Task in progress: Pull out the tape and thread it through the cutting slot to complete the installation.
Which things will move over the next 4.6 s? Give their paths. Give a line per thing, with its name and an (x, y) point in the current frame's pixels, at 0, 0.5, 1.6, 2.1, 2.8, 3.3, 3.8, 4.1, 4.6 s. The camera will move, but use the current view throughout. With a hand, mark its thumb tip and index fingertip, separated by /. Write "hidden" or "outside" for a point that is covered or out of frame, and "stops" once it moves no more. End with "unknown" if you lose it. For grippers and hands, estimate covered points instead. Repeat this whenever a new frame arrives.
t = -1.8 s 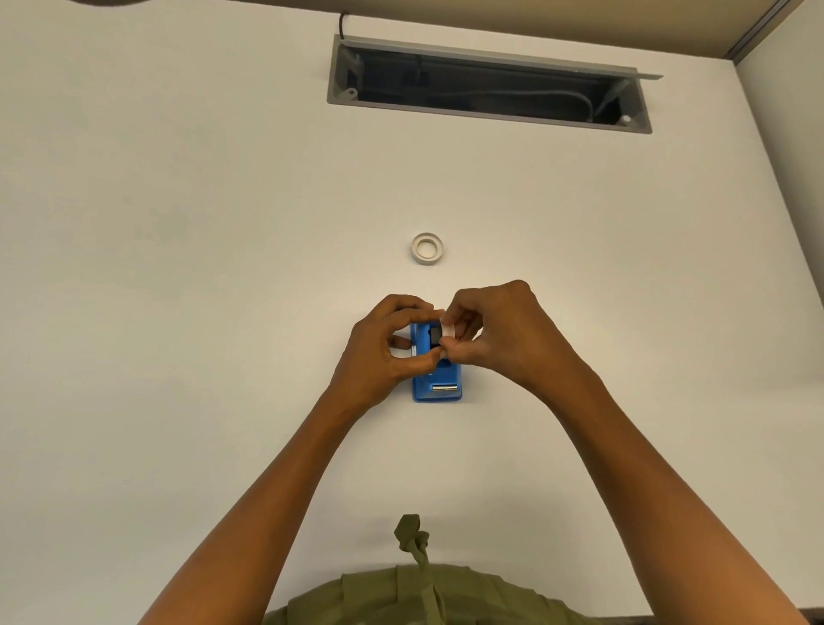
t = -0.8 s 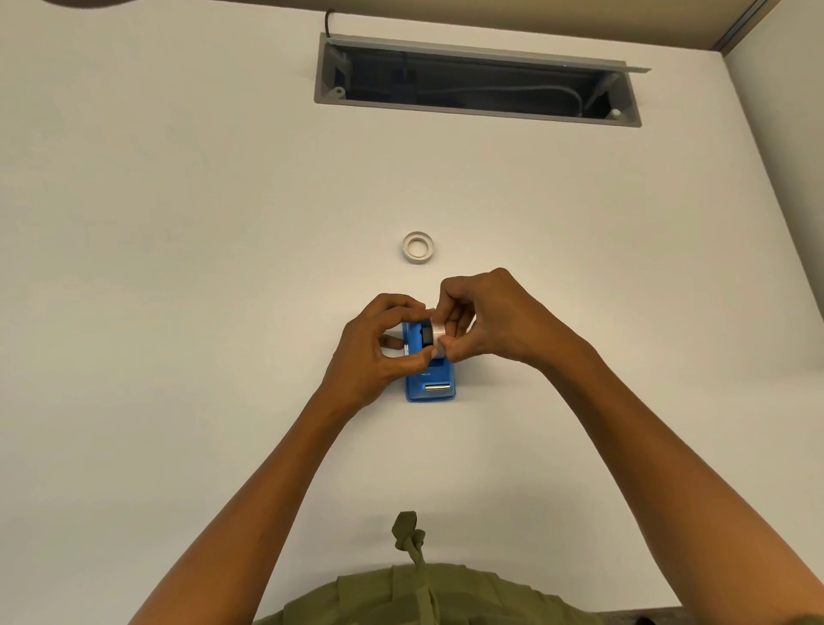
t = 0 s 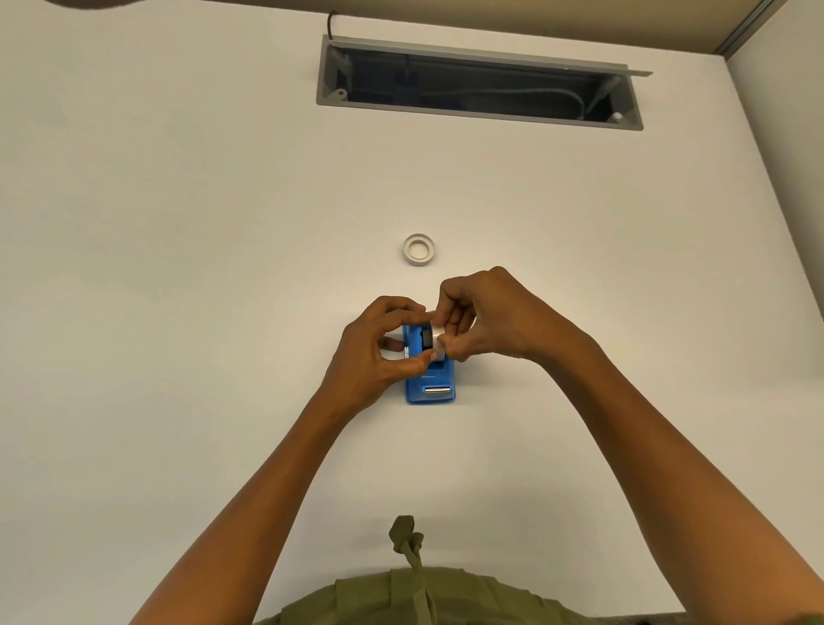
right hand: (449, 347)/(441, 332) (450, 343)/(442, 333) (437, 331)/(441, 331) (442, 337)/(438, 330) (444, 330)/(436, 326) (448, 331)/(438, 326) (448, 345)/(440, 330) (446, 335)/(438, 329) (445, 336)/(438, 331)

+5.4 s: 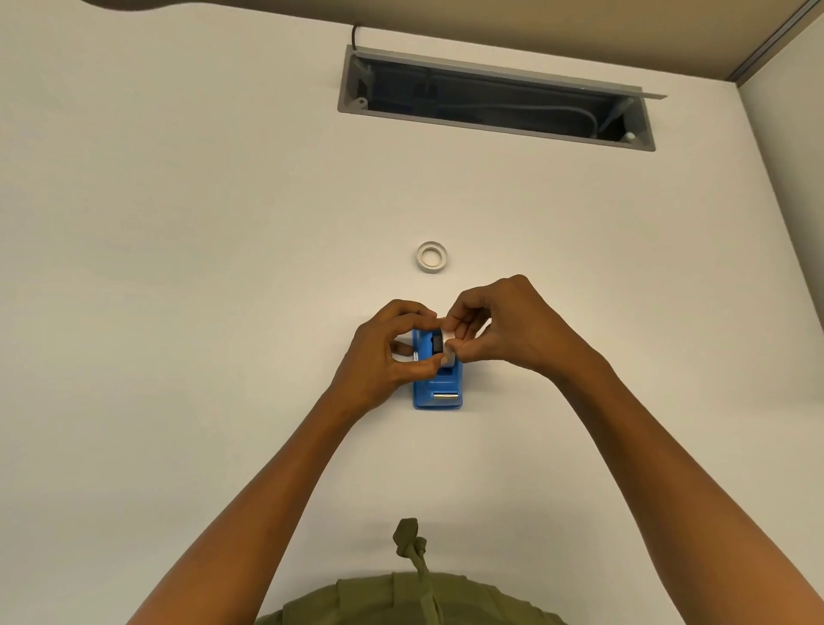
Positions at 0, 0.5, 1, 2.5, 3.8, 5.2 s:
right hand: (460, 348)/(451, 337) (452, 352)/(452, 340) (454, 332)/(449, 333) (447, 348)/(452, 334) (454, 347)/(453, 338) (451, 334)/(455, 327)

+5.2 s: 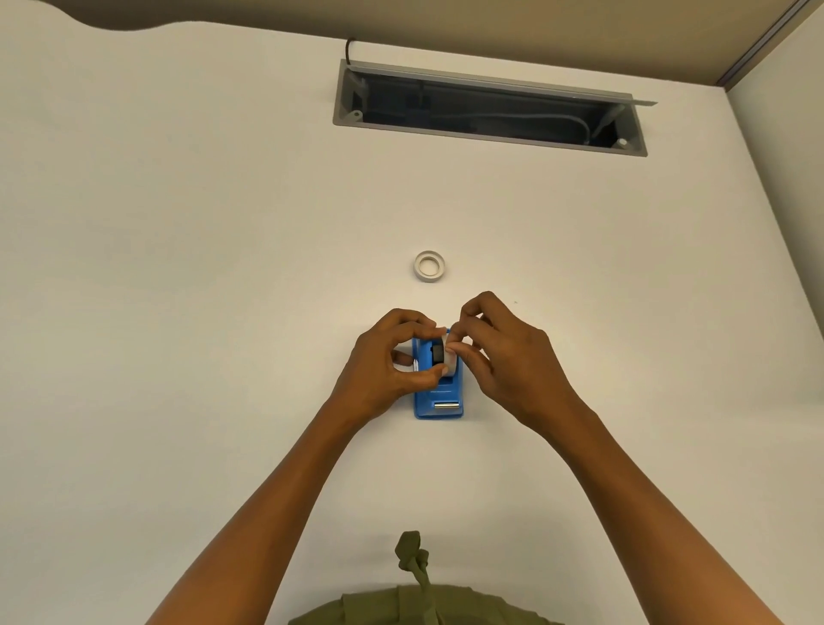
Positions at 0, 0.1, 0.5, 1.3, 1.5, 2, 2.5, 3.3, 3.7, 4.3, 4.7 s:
right hand: (451, 344)/(454, 336) (450, 341)/(455, 333) (459, 326)/(452, 331) (452, 362)/(452, 348) (451, 357)/(457, 346) (454, 345)/(452, 347) (455, 349)/(456, 346) (442, 346)/(444, 341) (448, 336)/(444, 328) (448, 350)/(449, 343) (445, 356)/(446, 340)

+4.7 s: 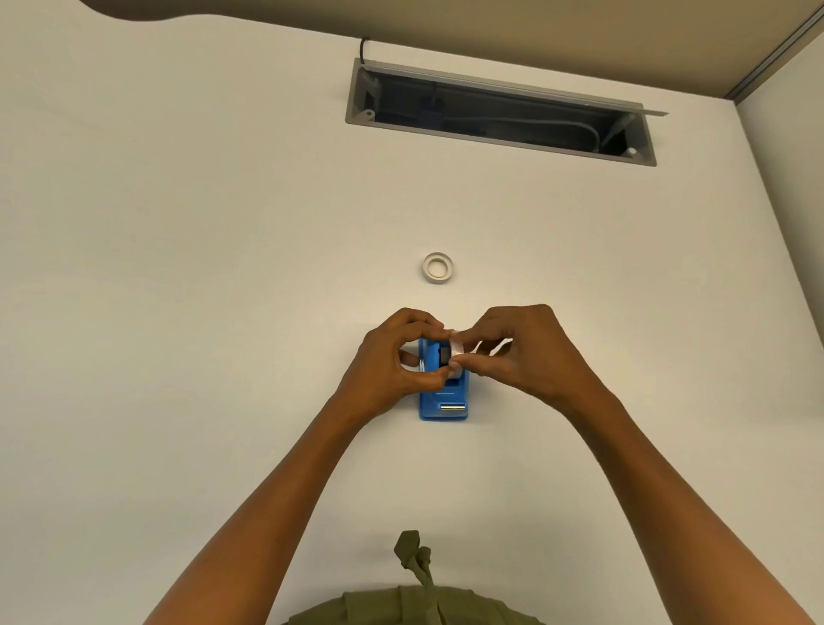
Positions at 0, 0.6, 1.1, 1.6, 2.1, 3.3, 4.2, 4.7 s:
left hand: (450, 372)/(448, 334) (451, 370)/(450, 336) (449, 373)/(450, 337) (450, 372)/(449, 335) (450, 372)/(448, 334) (452, 370)/(450, 334) (453, 373)/(449, 335) (460, 422)/(442, 319)
right hand: (453, 358)/(454, 342) (451, 354)/(450, 346) (451, 344)/(451, 345) (460, 350)/(456, 350) (453, 353)/(454, 337) (457, 338)/(454, 332) (451, 335)/(452, 341) (451, 347)/(464, 352)

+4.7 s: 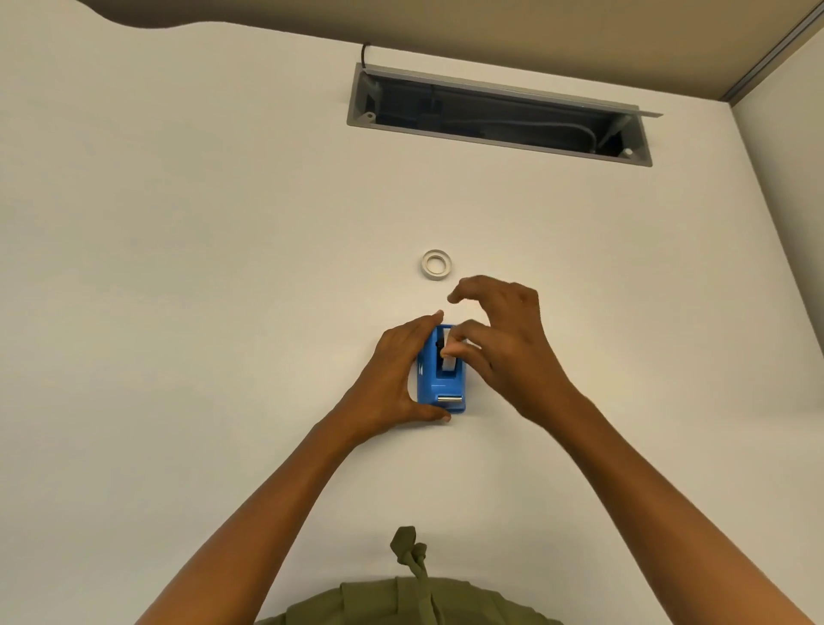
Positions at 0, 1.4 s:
right hand: (448, 340)/(461, 345) (450, 405)/(458, 396)

